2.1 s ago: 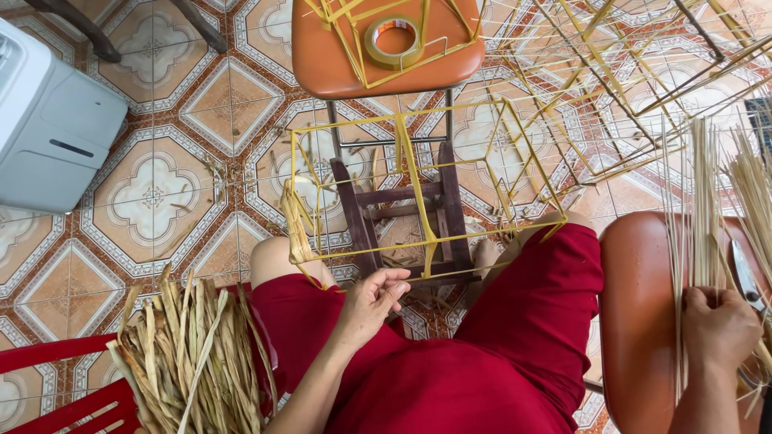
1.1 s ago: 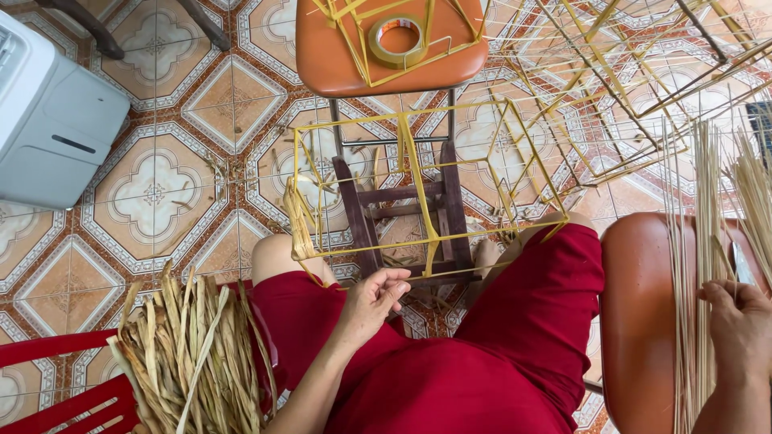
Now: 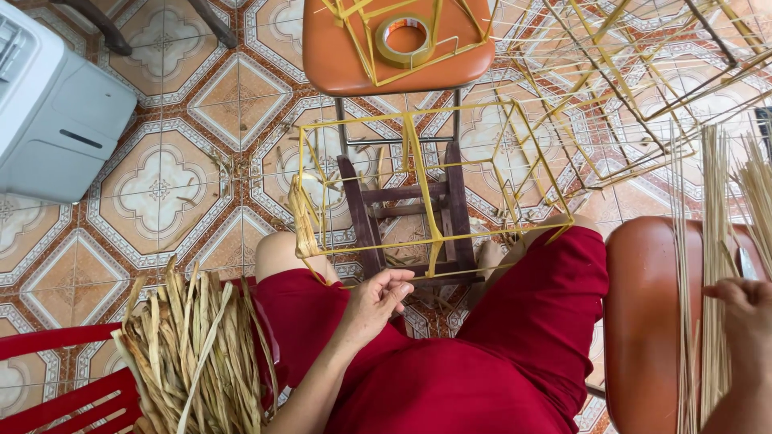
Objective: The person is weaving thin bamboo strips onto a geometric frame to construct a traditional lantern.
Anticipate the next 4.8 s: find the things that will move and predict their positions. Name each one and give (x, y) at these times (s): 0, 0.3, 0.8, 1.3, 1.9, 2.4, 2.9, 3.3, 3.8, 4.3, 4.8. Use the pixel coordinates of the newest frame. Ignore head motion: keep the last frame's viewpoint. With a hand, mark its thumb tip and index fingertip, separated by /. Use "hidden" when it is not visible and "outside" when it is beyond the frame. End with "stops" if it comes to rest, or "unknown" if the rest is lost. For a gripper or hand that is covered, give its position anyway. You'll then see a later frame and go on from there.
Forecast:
pair of thin bamboo strips: (712, 271) (722, 244) (533, 183) (431, 157) (468, 185) (460, 169) (448, 168) (416, 162) (375, 155) (340, 148) (317, 167)
flat dried straw-coloured fibre strand: (303, 219) (303, 219) (303, 219) (303, 219) (303, 219) (303, 219) (303, 219) (303, 219) (299, 211) (295, 212) (291, 206)
left hand: (408, 288)/(412, 277) (442, 288)/(448, 276) (548, 270)/(563, 263) (431, 143)/(446, 135) (448, 219)/(449, 210) (457, 264)/(476, 270) (440, 262)/(454, 268) (313, 248)/(308, 243) (322, 244)/(317, 247) (317, 244)/(308, 244) (309, 238)/(303, 234)
right hand: (724, 284)/(720, 288) (744, 249)/(729, 260) (536, 123)/(517, 129) (456, 189)/(441, 203) (462, 145)/(447, 163) (464, 111)/(444, 132) (449, 144)/(442, 158) (509, 84)/(507, 92) unknown

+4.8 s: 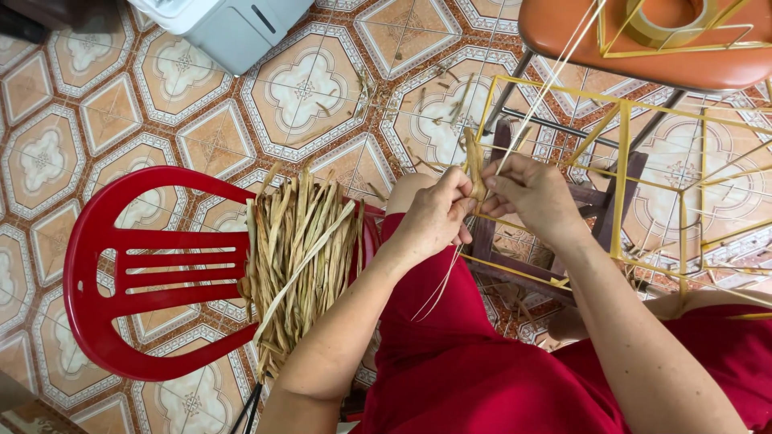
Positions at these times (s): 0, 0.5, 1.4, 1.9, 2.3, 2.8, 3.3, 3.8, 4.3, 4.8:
yellow wire lantern frame: (621, 199) (617, 204) (613, 206) (611, 205) (607, 206) (610, 207) (608, 209) (617, 204) (608, 201) (627, 209)
pair of thin bamboo strips: (519, 135) (526, 139) (525, 135) (511, 141) (494, 136) (478, 138) (495, 131) (484, 146) (501, 127) (496, 131)
flat dried straw-coloured fibre strand: (474, 163) (473, 155) (483, 151) (489, 250) (489, 259) (629, 106) (567, 158) (564, 212) (631, 177) (647, 188)
left hand: (473, 201)/(468, 195) (474, 198)/(472, 191) (482, 207)/(480, 211) (480, 200)/(475, 203) (476, 198)/(474, 200) (486, 219)/(470, 211) (482, 205)/(475, 219) (489, 223)/(481, 209) (483, 210)/(481, 213) (489, 207)/(483, 219)
right hand: (491, 179)/(485, 178) (485, 252)/(496, 215) (489, 234)/(491, 222) (492, 263)/(497, 264) (497, 283)/(495, 285) (586, 183)/(550, 193) (489, 230)/(493, 213) (571, 185)/(531, 195) outside outside

